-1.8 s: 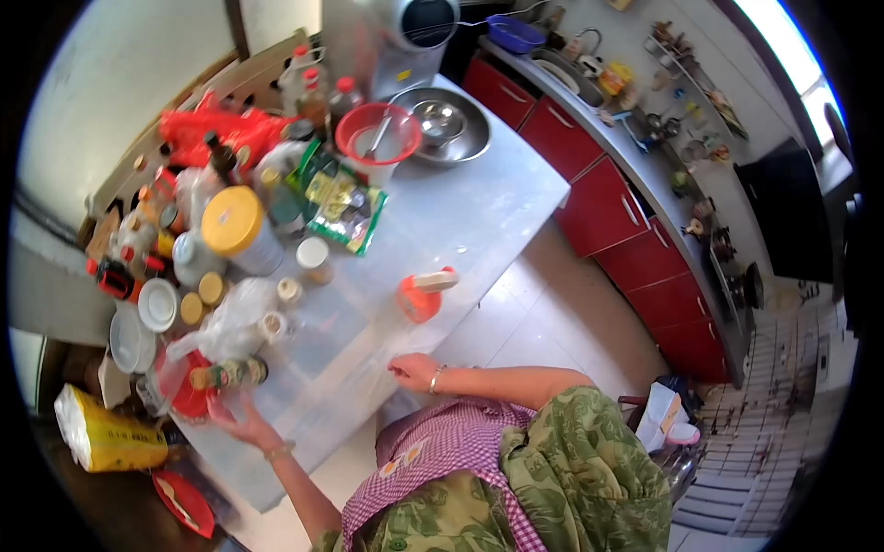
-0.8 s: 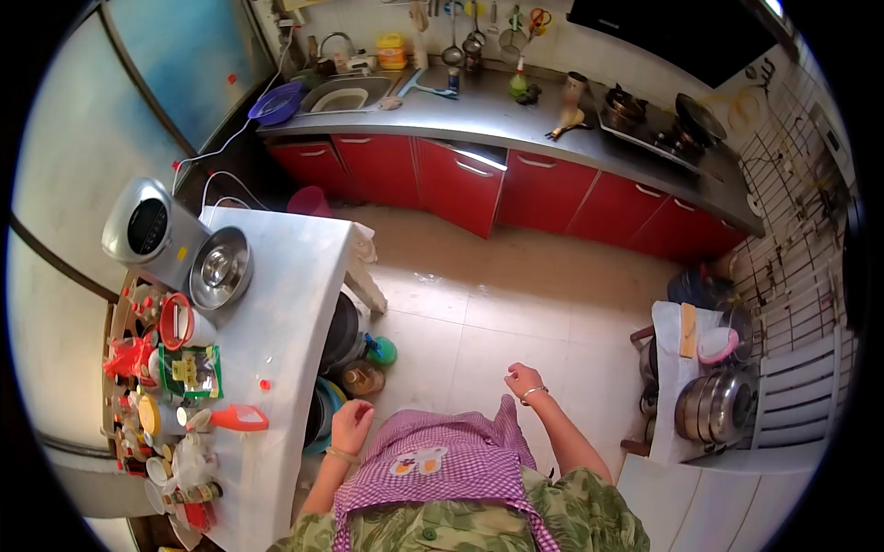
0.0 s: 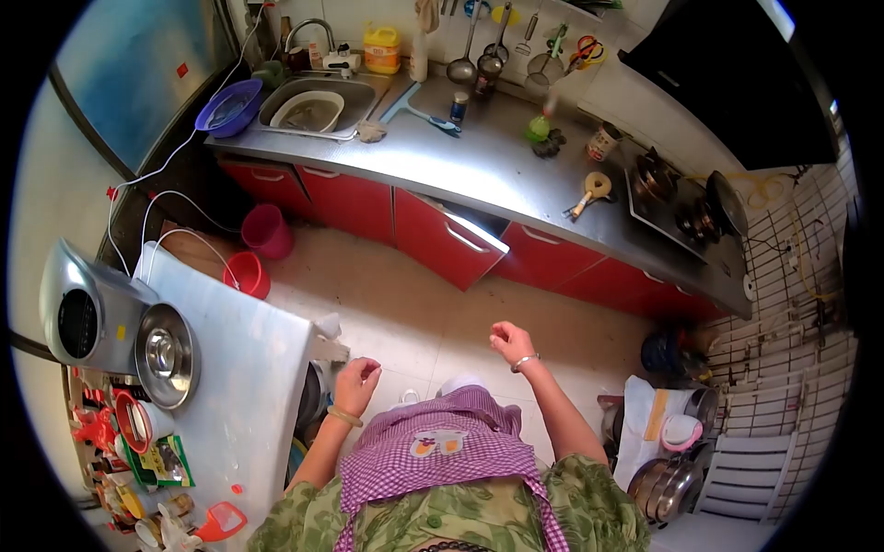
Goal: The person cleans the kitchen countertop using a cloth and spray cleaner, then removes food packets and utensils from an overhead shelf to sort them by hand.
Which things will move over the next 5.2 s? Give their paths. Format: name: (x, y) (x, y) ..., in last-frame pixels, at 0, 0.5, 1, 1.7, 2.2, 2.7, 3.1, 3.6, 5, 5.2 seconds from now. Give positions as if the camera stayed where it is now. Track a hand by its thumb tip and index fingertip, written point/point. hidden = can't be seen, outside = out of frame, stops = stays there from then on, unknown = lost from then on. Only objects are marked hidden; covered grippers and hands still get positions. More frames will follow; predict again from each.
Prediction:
orange spray bottle: (218, 524) (218, 524) (218, 524) (218, 524) (218, 524) (218, 524) (218, 524) (218, 524) (255, 480) (284, 417)
dark jar with black lid: (485, 83) (485, 83) (493, 92) (506, 107) (393, 195) (240, 437) (177, 467) (179, 459) stops
left hand: (378, 372)/(375, 368) (389, 308)/(385, 310) (405, 279)/(403, 284) (418, 242)/(415, 244) (402, 235)/(351, 207) (262, 435)/(223, 445) (184, 456)/(173, 479) (182, 443)/(177, 474) (256, 473)/(247, 477) (289, 411)/(276, 409)
right hand: (494, 336)/(495, 329) (494, 125)/(502, 117) (475, 80)/(496, 72) (495, 109)/(514, 100) (391, 215)/(388, 182) (258, 457)/(227, 421) (330, 364)/(329, 356) (420, 338)/(425, 332) (397, 342)/(398, 337) (425, 322)/(427, 318)

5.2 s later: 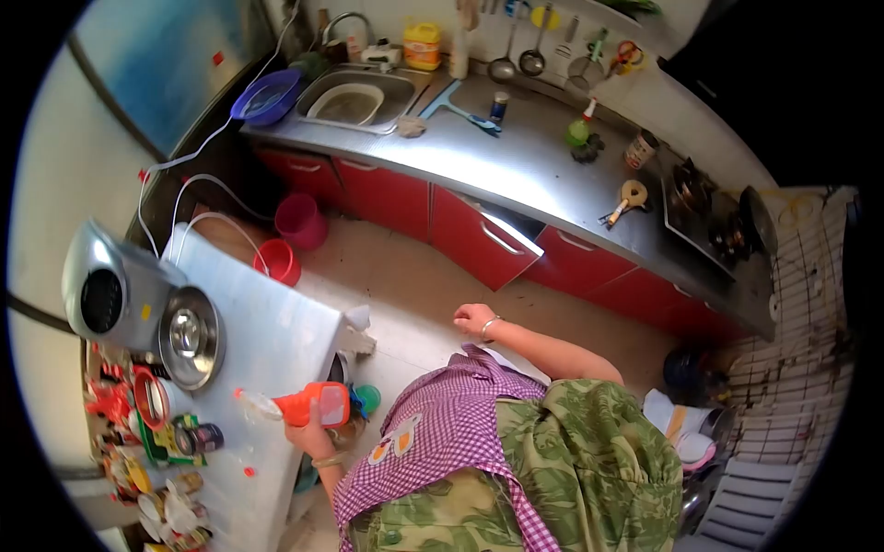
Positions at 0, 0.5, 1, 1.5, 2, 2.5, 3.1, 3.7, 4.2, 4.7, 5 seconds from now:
orange spray bottle: (307, 406) (430, 270) (501, 177) (521, 142) (519, 146) (518, 145) (515, 149) (519, 143) stops
wooden-handled scrub brush: (628, 199) (628, 199) (628, 199) (595, 171) stops
metal spatula: hidden (615, 214) (615, 214) (602, 172) (605, 164) stops
labeled tin can: (639, 150) (639, 150) (639, 150) (639, 150) (643, 148) (707, 147) (726, 194) stops
green spray bottle: (580, 130) (580, 130) (580, 130) (580, 130) (580, 130) (580, 130) (580, 130) (580, 130) (591, 119) (694, 199) (696, 208)
left hand: (312, 400)/(299, 398) (449, 264)/(429, 257) (515, 176)/(505, 165) (531, 143)/(524, 135) (529, 147)/(517, 138) (528, 146)/(515, 138) (522, 149)/(507, 142) (516, 161)/(504, 147) (461, 212)/(457, 211) (516, 157)/(498, 136) (521, 157)/(505, 135)
right hand: (455, 321)/(457, 317) (587, 273)/(587, 272) (610, 216)/(624, 219) (594, 199)/(604, 191) (650, 145)/(652, 152) (720, 157)/(715, 155) (730, 190)/(732, 187) (600, 139)/(605, 131) (594, 112)/(600, 113) (700, 191)/(707, 197) (706, 210)/(719, 216)

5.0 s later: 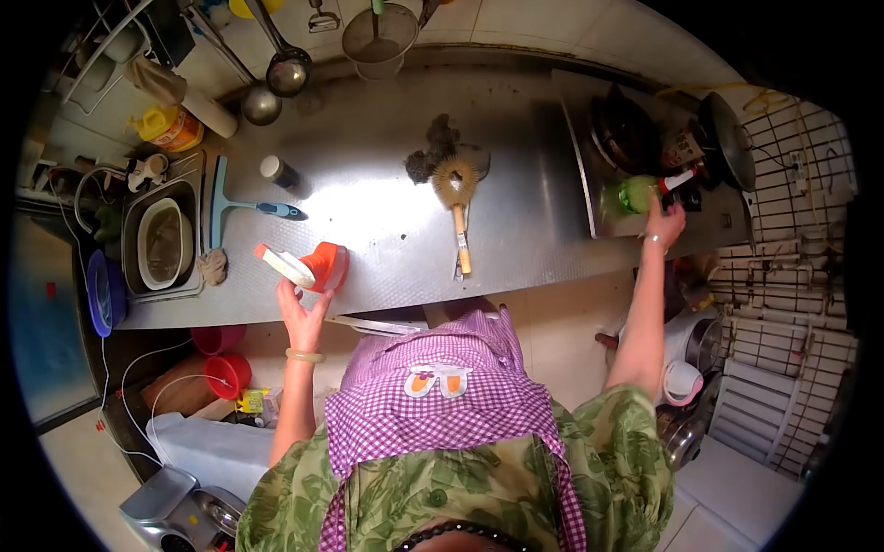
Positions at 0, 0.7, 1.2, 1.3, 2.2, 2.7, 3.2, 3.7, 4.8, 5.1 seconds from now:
orange spray bottle: (318, 268) (316, 271) (316, 272) (316, 272) (310, 274) (384, 276) (405, 272) (413, 249) (438, 224) (496, 180)
wooden-handled scrub brush: (457, 195) (464, 184) (387, 194) (377, 195) (515, 176) stops
metal spatula: (460, 236) (466, 253) (401, 244) (378, 217) (370, 194) stops
left hand: (328, 294)/(293, 271) (330, 289)/(299, 269) (332, 315)/(309, 300) (331, 314)/(307, 298) (327, 286)/(310, 271) (390, 299)/(378, 284) (409, 290)/(403, 270) (415, 270)/(405, 249) (338, 344)/(339, 339) (325, 354)/(327, 352)
right hand: (657, 193)/(679, 195) (466, 226)/(473, 215) (404, 232)/(405, 214) (396, 227)/(398, 212) (294, 278)/(286, 247) (354, 239)/(351, 211) (379, 234)/(370, 223) (370, 200)/(374, 193) (413, 161)/(414, 148) (496, 115)/(500, 109)

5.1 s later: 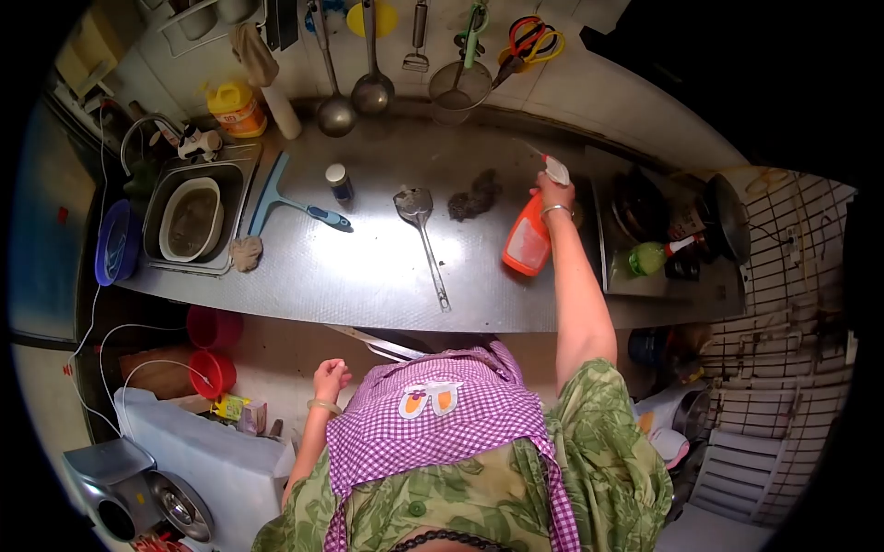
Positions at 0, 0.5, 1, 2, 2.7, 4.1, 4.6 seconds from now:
orange spray bottle: (530, 230) (530, 253) (515, 266) (491, 212) (517, 189) (412, 167) (396, 158)
left hand: (342, 362)/(342, 361) (359, 354)/(358, 351) (345, 375)/(345, 377) (339, 419)/(342, 421) (338, 422)/(340, 423) (352, 444)/(356, 446) (363, 446)/(367, 448)
right hand: (540, 175)/(543, 170) (545, 193)/(550, 187) (511, 208)/(514, 205) (494, 145)/(499, 143) (524, 125)/(526, 126) (402, 109)/(404, 111) (379, 103)/(381, 107)

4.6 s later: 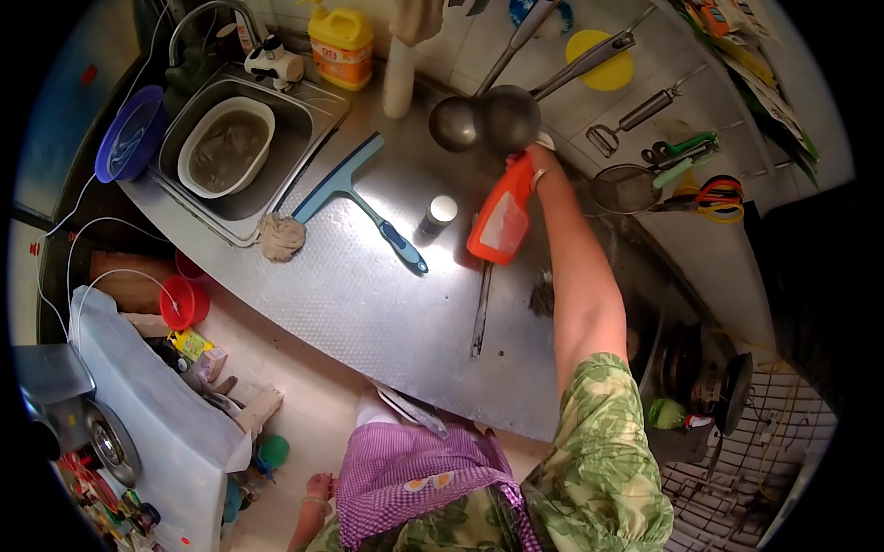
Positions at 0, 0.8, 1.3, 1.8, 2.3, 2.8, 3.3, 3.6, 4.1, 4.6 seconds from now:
orange spray bottle: (504, 210) (544, 245) (534, 245) (539, 283) (555, 322) (566, 398) (542, 447) (554, 447) (545, 414) (552, 430)
left hand: (328, 470)/(330, 472) (319, 469)/(318, 465) (312, 464)/(311, 458) (302, 482)/(300, 476) (311, 445)/(313, 446) (318, 470)/(318, 471) (313, 468)/(312, 468) (322, 443)/(312, 432) (426, 280)/(421, 224) (448, 239)/(447, 215)
right hand: (518, 138)/(517, 143) (589, 193)/(587, 199) (561, 176)/(563, 177) (556, 208)/(558, 204) (582, 250)/(583, 248) (585, 333)/(587, 326) (545, 401)/(549, 387) (568, 407)/(572, 395) (580, 369)/(588, 363) (602, 407)/(611, 401)

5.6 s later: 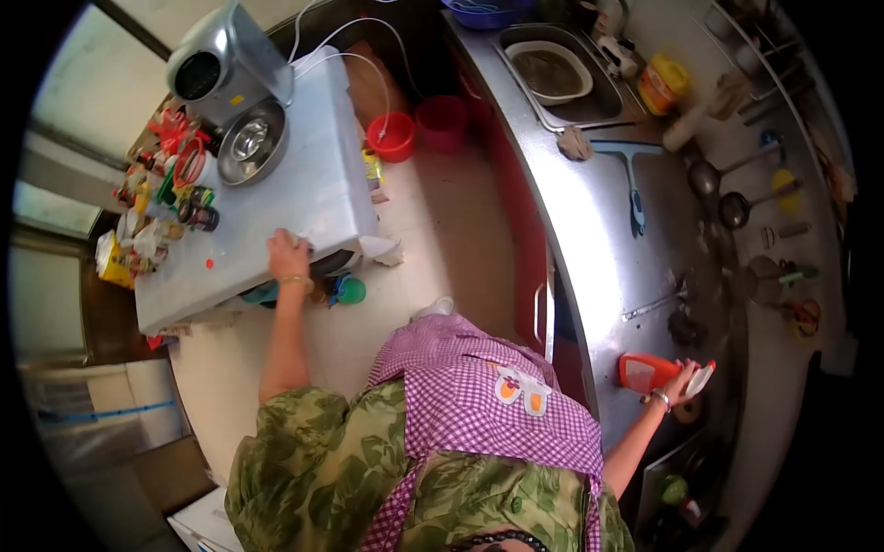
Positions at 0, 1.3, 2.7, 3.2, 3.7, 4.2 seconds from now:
orange spray bottle: (655, 374) (655, 373) (648, 236) (644, 186) (656, 176) (641, 176)
blue squeegee: (630, 168) (630, 168) (591, 100) (561, 82) (554, 71) (564, 74)
left hand: (304, 240)/(287, 234) (570, 228)/(569, 217) (551, 117)/(553, 111) (515, 103)/(518, 95) (512, 93)/(514, 85) (524, 93)/(525, 84)
right hand: (696, 364)/(706, 363) (689, 370)/(701, 374) (680, 210)/(682, 220) (683, 158)/(688, 165) (696, 151)/(700, 159) (668, 138)/(674, 143)

